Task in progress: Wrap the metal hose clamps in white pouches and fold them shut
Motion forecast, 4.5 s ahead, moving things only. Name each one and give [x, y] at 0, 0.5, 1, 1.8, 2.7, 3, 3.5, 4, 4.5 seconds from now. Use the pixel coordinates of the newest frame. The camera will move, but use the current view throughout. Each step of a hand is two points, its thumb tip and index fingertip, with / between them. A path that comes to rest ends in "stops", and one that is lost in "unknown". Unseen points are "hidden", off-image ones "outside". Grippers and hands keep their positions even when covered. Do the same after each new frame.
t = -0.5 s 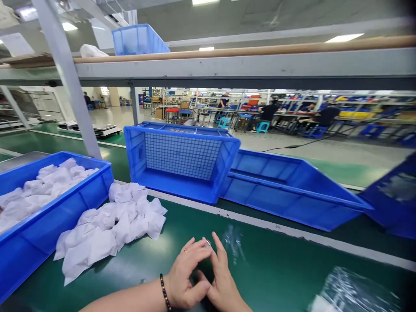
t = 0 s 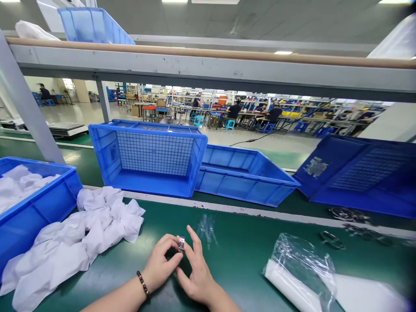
metal hose clamp: [181, 244] [181, 248] [181, 237] [182, 238] [188, 230] stops
left hand: [180, 253]/[181, 253] [181, 254]/[183, 252] [173, 243]/[176, 238] [178, 243]/[180, 240] [182, 249]/[186, 246] [181, 250]/[186, 245] [187, 277]/[193, 253] stops
right hand: [183, 267]/[179, 239] [182, 264]/[176, 256] [188, 250]/[181, 246] [182, 258]/[182, 250] [174, 269]/[171, 254] [174, 269]/[171, 254] [176, 276]/[170, 270] stops

